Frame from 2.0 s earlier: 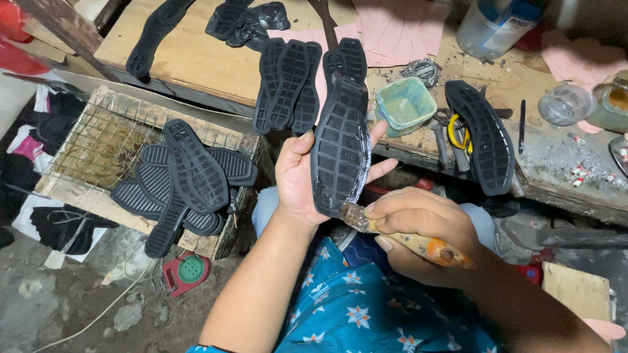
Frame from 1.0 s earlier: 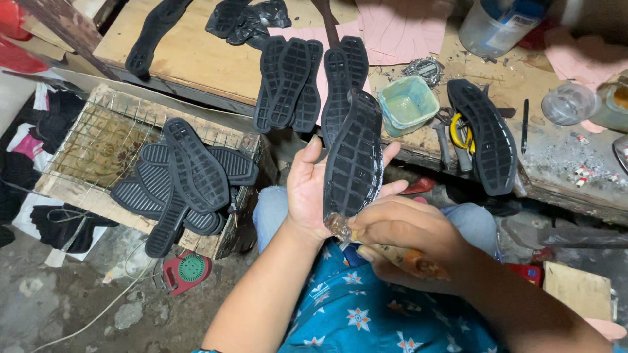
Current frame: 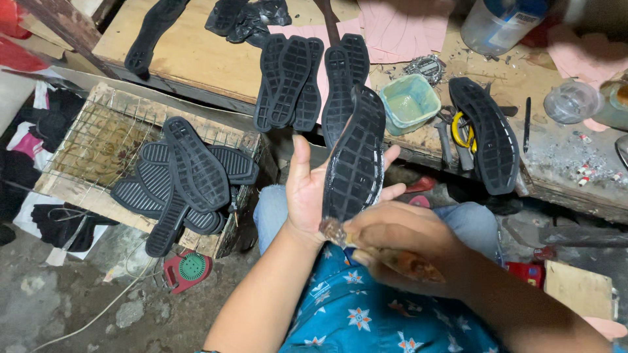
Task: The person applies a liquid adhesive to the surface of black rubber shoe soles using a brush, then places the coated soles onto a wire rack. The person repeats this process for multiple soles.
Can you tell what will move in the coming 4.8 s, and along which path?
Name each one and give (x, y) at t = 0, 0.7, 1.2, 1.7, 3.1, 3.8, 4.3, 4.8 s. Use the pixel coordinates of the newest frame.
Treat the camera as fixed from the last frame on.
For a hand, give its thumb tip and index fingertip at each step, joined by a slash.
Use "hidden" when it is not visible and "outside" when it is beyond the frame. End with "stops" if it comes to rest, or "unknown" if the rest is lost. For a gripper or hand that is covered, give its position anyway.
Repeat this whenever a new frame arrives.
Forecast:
orange-handled glue brush: (385, 255) (404, 251) (433, 170) (423, 138) (426, 81) (440, 167) (417, 194) (424, 228)
black rubber shoe sole: (354, 159) (333, 146) (358, 187) (369, 167) (308, 169) (332, 167) (334, 160) (342, 152)
left hand: (293, 136)/(375, 130) (266, 118)/(352, 99) (310, 133)/(390, 143) (264, 138)/(359, 149) (239, 164)/(316, 131) (261, 155)/(337, 125) (270, 147)/(338, 113) (269, 136)/(346, 105)
right hand: (366, 263)/(364, 240) (380, 259)/(379, 234) (425, 169)/(415, 142) (395, 165)/(401, 152) (408, 91)/(414, 79) (419, 175)/(421, 158) (395, 197)/(397, 180) (392, 230)/(396, 211)

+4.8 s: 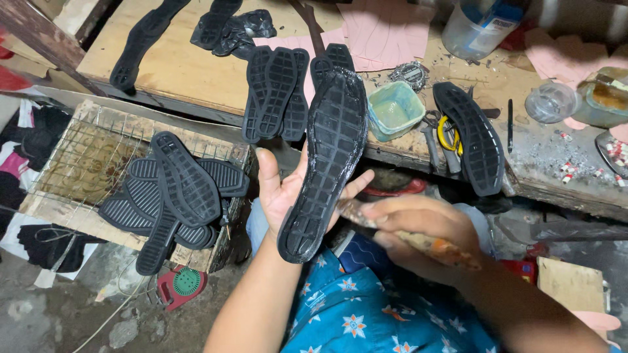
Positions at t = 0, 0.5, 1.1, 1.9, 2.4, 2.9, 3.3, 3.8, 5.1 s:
orange-handled glue brush: (410, 237) (404, 223) (395, 259) (418, 168) (401, 93) (435, 101) (391, 215) (376, 246) (456, 95)
black rubber shoe sole: (327, 165) (335, 154) (329, 151) (322, 166) (302, 165) (311, 154) (322, 149) (318, 147) (307, 160)
left hand: (254, 152)/(328, 118) (259, 141)/(332, 107) (257, 134)/(326, 105) (249, 150)/(323, 117) (243, 160)/(306, 129) (244, 151)/(313, 116) (258, 142)/(322, 109) (251, 138)/(315, 101) (226, 160)/(298, 111)
right hand: (380, 240)/(382, 222) (378, 226)/(383, 205) (364, 260)/(367, 238) (396, 170)/(391, 157) (387, 104)/(397, 98) (427, 106)/(423, 100) (373, 225)/(370, 212) (360, 262)/(354, 245) (422, 102)/(426, 93)

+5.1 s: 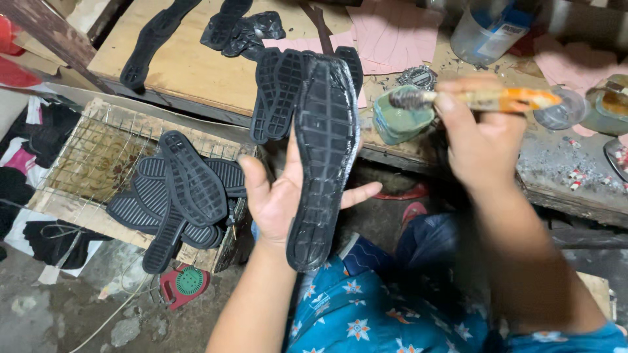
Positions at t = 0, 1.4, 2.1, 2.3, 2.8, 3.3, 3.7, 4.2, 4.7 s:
orange-handled glue brush: (473, 99) (435, 145) (403, 205) (409, 184) (383, 231) (394, 168) (377, 259) (408, 261) (373, 231)
black rubber shoe sole: (322, 162) (350, 206) (342, 200) (347, 188) (340, 165) (342, 164) (323, 145) (318, 138) (334, 142)
left hand: (242, 160)/(313, 113) (294, 185)/(349, 143) (284, 168)/(346, 139) (289, 156)/(351, 133) (282, 126)/(345, 108) (284, 129)/(344, 112) (264, 127)/(314, 95) (248, 142)/(311, 88) (258, 131)/(328, 93)
right hand: (439, 106)/(442, 97) (396, 161)/(394, 150) (376, 206)/(377, 195) (369, 204)/(369, 203) (358, 228)/(358, 215) (367, 180)/(367, 165) (354, 263)/(350, 241) (366, 265)/(370, 240) (351, 240)/(347, 218)

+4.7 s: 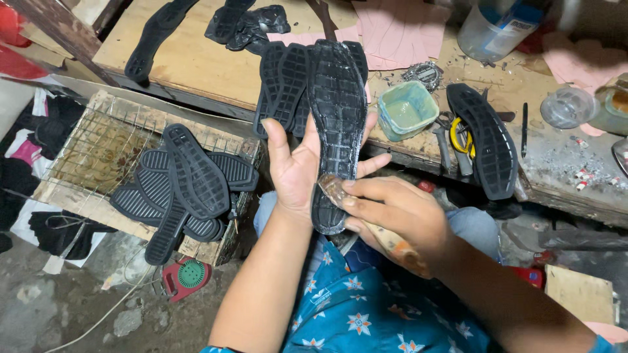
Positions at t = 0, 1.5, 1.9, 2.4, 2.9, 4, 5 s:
orange-handled glue brush: (375, 226) (401, 91) (401, 59) (379, 83) (403, 97) (391, 108) (478, 133)
black rubber shoe sole: (338, 135) (339, 195) (347, 146) (306, 149) (219, 139) (58, 146) (85, 152)
left hand: (261, 123)/(332, 86) (269, 175)/(348, 159) (288, 193)/(309, 168) (248, 195)/(245, 165) (188, 170)/(175, 147) (12, 174)/outside (317, 159)/(304, 148)
right hand: (352, 234)/(349, 212) (392, 124)/(384, 95) (390, 88)/(394, 63) (368, 105)/(368, 93) (392, 105)/(381, 104) (385, 108)/(376, 106) (482, 129)/(469, 119)

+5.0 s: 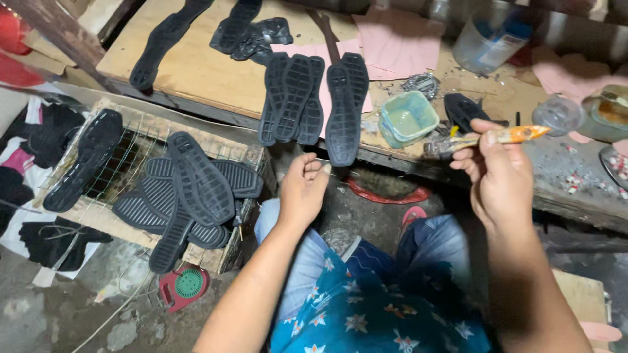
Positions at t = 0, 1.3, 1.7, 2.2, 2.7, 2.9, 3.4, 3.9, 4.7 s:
orange-handled glue brush: (485, 139) (421, 216) (405, 189) (520, 137) (537, 137) (452, 186) (441, 99) (442, 98) (475, 189)
black rubber shoe sole: (342, 115) (358, 182) (364, 158) (363, 118) (385, 106) stops
black rubber shoe sole: (463, 112) (463, 112) (463, 112) (489, 145) (485, 153) (401, 193) (326, 230) (313, 225) (353, 227)
left hand: (327, 165)/(314, 154) (325, 120)/(338, 126) (368, 163)/(360, 132) (364, 127)/(349, 105) (391, 173)/(389, 156) (400, 206)/(401, 176) (298, 200)/(327, 176) (297, 199)/(323, 157) (339, 221)/(365, 158)
right hand: (489, 135)/(475, 127) (400, 239)/(394, 218) (391, 202)/(390, 187) (498, 155)/(525, 133) (501, 156)/(507, 147) (431, 207)/(426, 193) (426, 112)/(432, 101) (429, 107)/(437, 99) (450, 196)/(457, 178)

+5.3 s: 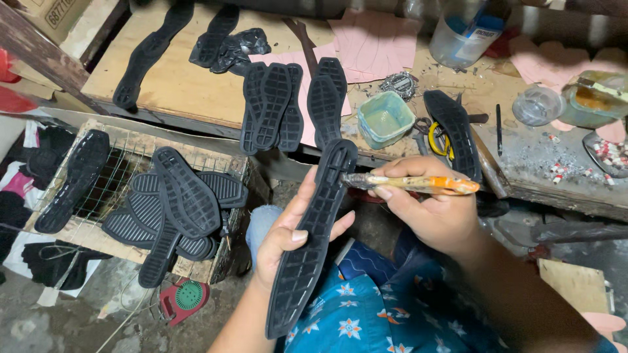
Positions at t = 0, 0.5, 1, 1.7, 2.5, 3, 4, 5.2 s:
orange-handled glue brush: (410, 183) (424, 174) (429, 169) (414, 173) (404, 99) (434, 165) (413, 209) (397, 184)
black rubber shoe sole: (311, 238) (308, 241) (315, 246) (314, 247) (297, 222) (312, 223) (320, 230) (310, 236)
left hand: (300, 237)/(318, 170) (292, 237)/(324, 170) (293, 240)/(330, 177) (300, 240)/(334, 182) (274, 225)/(314, 170) (284, 236)/(328, 174) (291, 240)/(336, 172) (291, 244)/(339, 182)
right hand: (388, 192)/(395, 172) (397, 178)/(405, 162) (404, 175)/(414, 161) (393, 176)/(400, 164) (388, 109)/(395, 100) (411, 174)/(412, 160) (393, 216)/(395, 200) (375, 184)/(379, 172)

